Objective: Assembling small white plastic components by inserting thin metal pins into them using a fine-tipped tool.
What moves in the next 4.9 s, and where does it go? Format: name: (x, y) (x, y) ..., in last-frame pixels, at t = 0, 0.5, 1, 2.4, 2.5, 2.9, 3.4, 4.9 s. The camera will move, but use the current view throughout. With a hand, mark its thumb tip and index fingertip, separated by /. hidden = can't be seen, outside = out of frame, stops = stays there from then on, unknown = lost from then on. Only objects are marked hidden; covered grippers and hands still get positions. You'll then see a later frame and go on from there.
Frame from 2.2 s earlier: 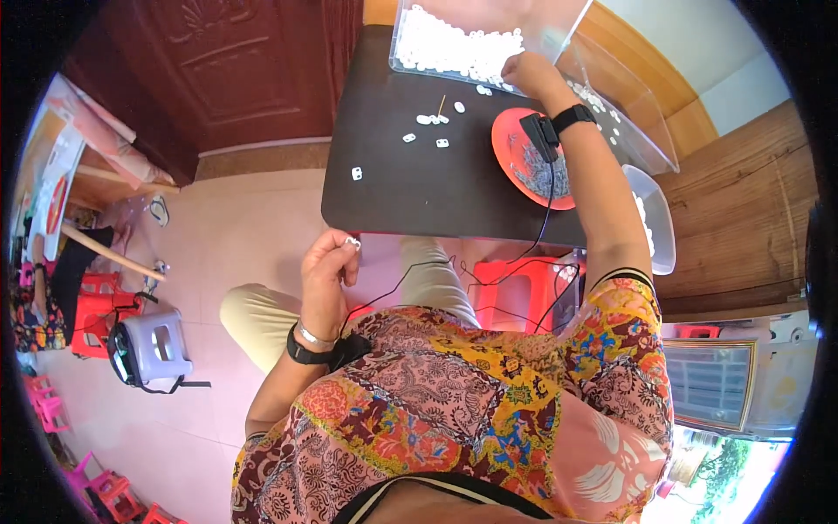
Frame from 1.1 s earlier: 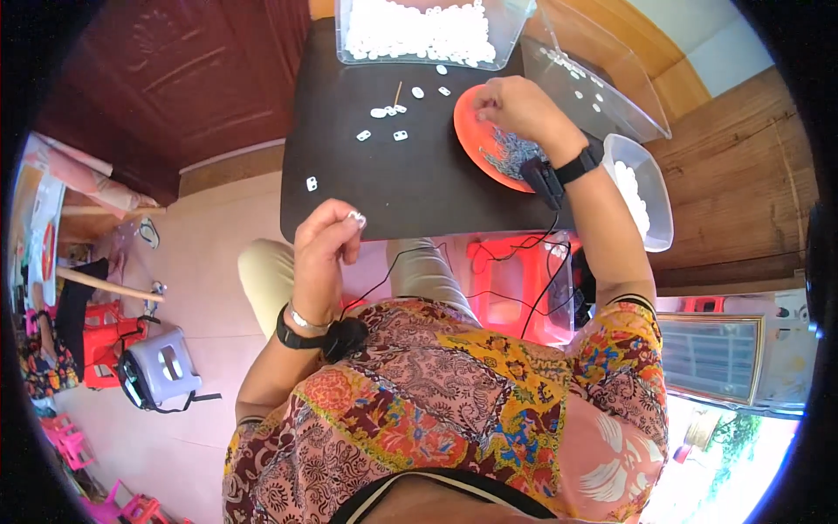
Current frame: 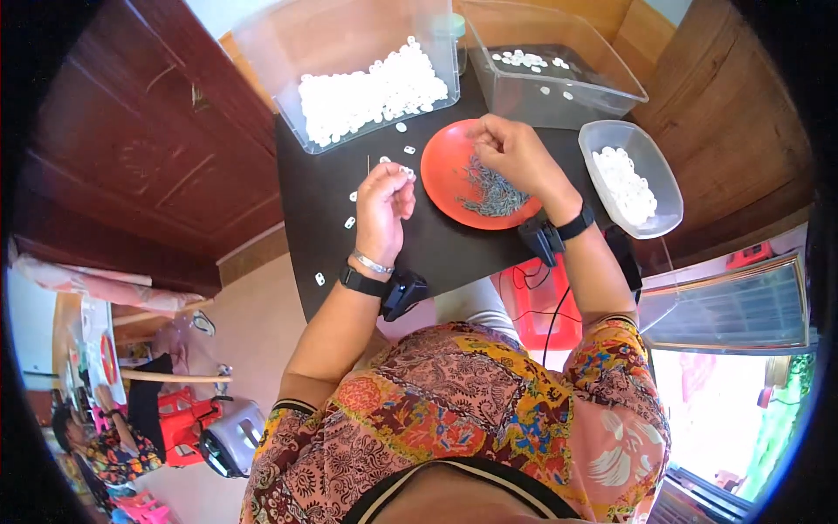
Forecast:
orange plate of metal pins: (481, 174) (480, 169) (439, 144) stops
white two-hole plastic piece: (407, 173) (419, 188) (378, 173) (404, 181) (404, 181) (403, 180) (406, 179) (362, 170)
left hand: (400, 173)/(403, 178) (410, 186)/(414, 193) (372, 174)/(381, 180) (405, 184)/(408, 194) (404, 183)/(407, 193) (402, 181)/(406, 193) (410, 180)/(411, 195) (357, 172)/(363, 179)
right hand: (481, 151)/(483, 152) (509, 212)/(511, 209) (445, 137)/(454, 140) (412, 174)/(416, 169) (412, 174)/(415, 169) (412, 173)/(415, 170) (416, 173)/(427, 172) (427, 174)/(422, 168)

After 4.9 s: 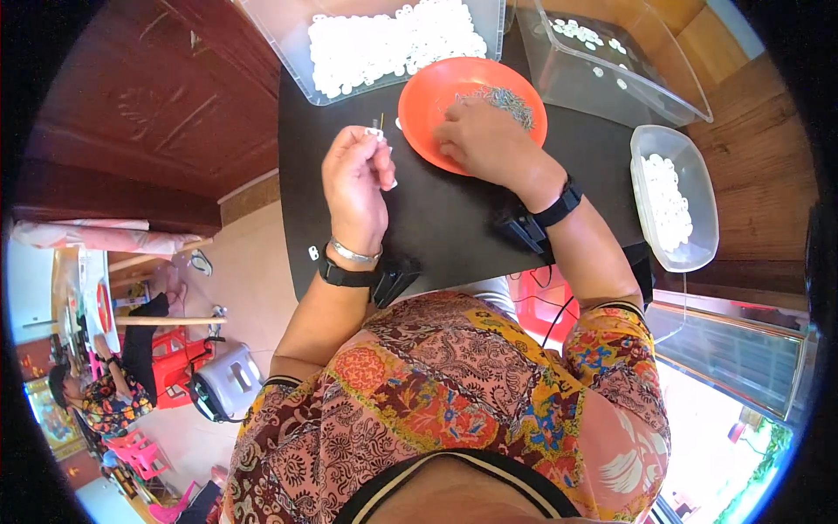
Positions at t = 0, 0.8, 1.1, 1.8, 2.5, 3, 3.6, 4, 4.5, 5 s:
white two-hole plastic piece: (375, 134) (308, 134) (272, 112) (320, 113) (323, 110) (327, 105) (395, 120) stops
white oval plastic cap: (398, 123) (398, 123) (398, 123) hidden hidden (379, 110) (404, 104) (394, 111) (389, 112) (400, 99)
thin metal pin: (375, 123) (305, 123) (267, 103) hidden hidden hidden (395, 111) stops
left hand: (367, 135)/(375, 145) (297, 138)/(308, 143) (265, 119)/(278, 123) (322, 110)/(324, 120) (321, 107)/(329, 112) (326, 107)/(335, 113) (388, 120)/(398, 130) unknown
right hand: (452, 143)/(447, 134) (456, 118)/(454, 112) (416, 116)/(410, 108) (398, 127)/(395, 122) (407, 115)/(404, 110) (392, 112)/(387, 102) (420, 98)/(412, 94) (408, 111)/(401, 104) (403, 115)/(395, 107) (412, 102)/(405, 94)

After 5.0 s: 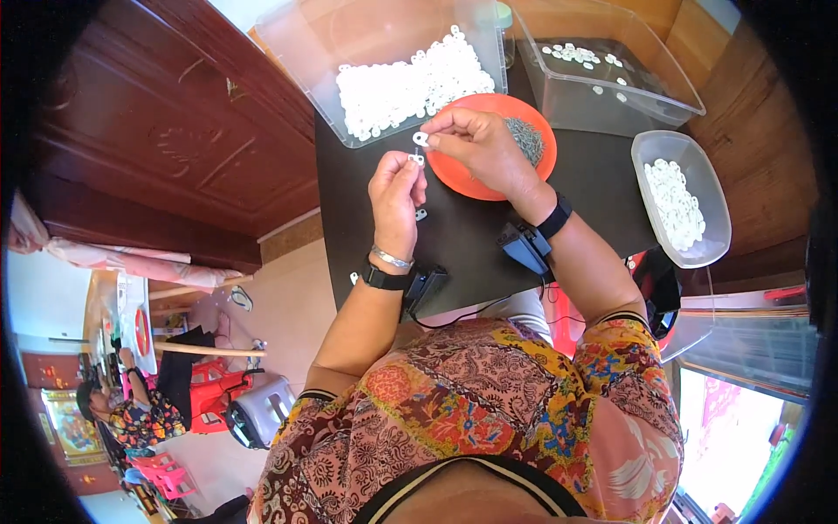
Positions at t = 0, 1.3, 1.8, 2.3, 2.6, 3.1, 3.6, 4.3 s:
white two-hole plastic piece: (416, 160) (413, 160) (419, 167) (419, 167) (418, 169) (417, 170) (545, 16) hidden
white oval plastic cap: (422, 139) (413, 153) (417, 158) (419, 163) (418, 167) (417, 167) (543, 13) hidden
left hand: (413, 160)/(419, 170) (408, 161)/(416, 172) (407, 157)/(423, 169) (401, 158)/(420, 173) (402, 161)/(420, 176) (399, 161)/(416, 176) (391, 155)/(409, 169) (287, 209)/(313, 206)
right hand: (432, 141)/(426, 134) (423, 168)/(418, 150) (425, 176)/(418, 151) (422, 173)/(424, 166) (420, 174)/(424, 168) (418, 173)/(418, 162) (525, 34)/(533, 17) (415, 186)/(414, 181)

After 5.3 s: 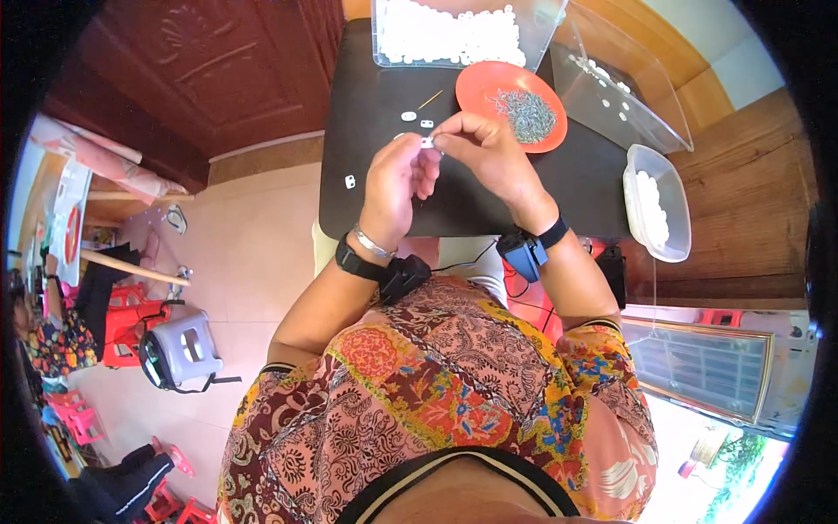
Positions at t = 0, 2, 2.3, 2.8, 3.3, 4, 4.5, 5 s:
white two-hole plastic piece: (427, 143) (428, 198) (417, 199) (408, 183) (420, 186) (419, 195) (415, 203) (375, 191)
thin metal pin: hidden hidden hidden hidden hidden (423, 189) (399, 185) (379, 182)
left hand: (415, 140)/(434, 154) (426, 196)/(424, 207) (416, 198)/(414, 208) (407, 184)/(408, 198) (420, 186)/(422, 198) (415, 201)/(414, 208) (415, 208)/(414, 220) (375, 197)/(377, 207)
right hand: (439, 140)/(435, 142) (489, 79)/(491, 73) (489, 87)/(489, 86) (508, 74)/(511, 72) (468, 148)/(462, 151) (425, 179)/(424, 190) (420, 200)/(423, 204) (430, 131)/(424, 122)

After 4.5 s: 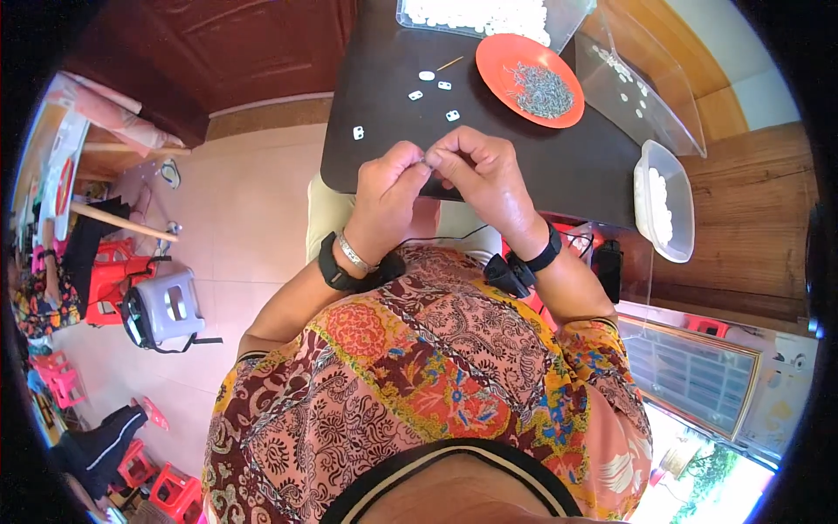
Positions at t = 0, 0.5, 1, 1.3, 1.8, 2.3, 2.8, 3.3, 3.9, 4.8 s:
white two-hole plastic piece: (427, 160) (384, 144) (387, 145) (381, 144) (413, 141) (418, 148) (410, 155) (410, 158) (410, 161) (415, 154)
white oval plastic cap: (426, 75) (426, 75) (431, 78) (431, 95) (424, 140) (426, 136) (420, 139) (423, 142) stops
thin metal pin: (412, 139) (390, 135) (393, 138) (386, 135) (419, 132) (417, 141) (416, 149) (416, 152) (416, 155) hidden
left hand: (426, 164)/(424, 177) (384, 150)/(385, 161) (385, 150)/(385, 161) (382, 146)/(384, 157) (402, 137)/(411, 149) (409, 146)/(418, 158) (407, 157)/(407, 168) (406, 161)/(406, 172) (407, 164)/(406, 176) (409, 154)/(414, 166)
right hand: (433, 157)/(435, 163) (449, 91)/(443, 82) (434, 79)/(436, 70) (438, 93)/(429, 87) (429, 143)/(423, 134) (432, 144)/(420, 121) (433, 143)/(419, 129) (435, 145)/(420, 133) (433, 150)/(419, 138) (423, 164)/(415, 139)

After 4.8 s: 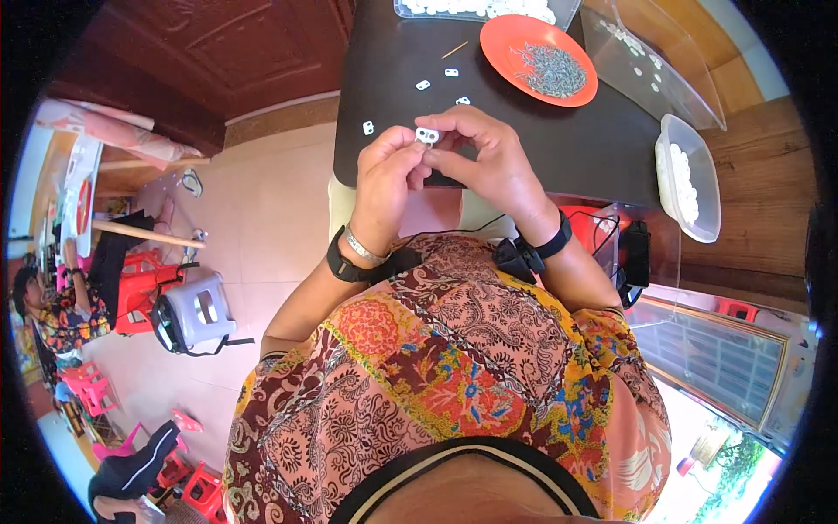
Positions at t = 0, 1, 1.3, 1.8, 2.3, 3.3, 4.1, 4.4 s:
white two-hole plastic piece: (424, 144) (426, 159) (429, 160) (421, 163) hidden hidden hidden hidden
white oval plastic cap: (427, 135) (427, 150) (430, 155) (421, 160) hidden hidden hidden hidden
white two-hole plastic piece: (368, 127) (368, 127) (368, 127) (368, 127) (368, 127) (368, 127) (436, 123) (442, 138)
left hand: (419, 145)/(425, 156) (407, 142)/(426, 157) (411, 148)/(423, 170) (399, 150)/(416, 171) (337, 144)/(358, 154) (331, 151)/(351, 164) (401, 130)/(419, 146) (431, 125)/(453, 130)
right hand: (433, 153)/(422, 129) (426, 171)/(421, 140) (430, 170)/(426, 145) (419, 174)/(417, 154) (658, 14)/(661, 6) (406, 111)/(394, 96) (441, 119)/(432, 110) (454, 137)/(451, 122)

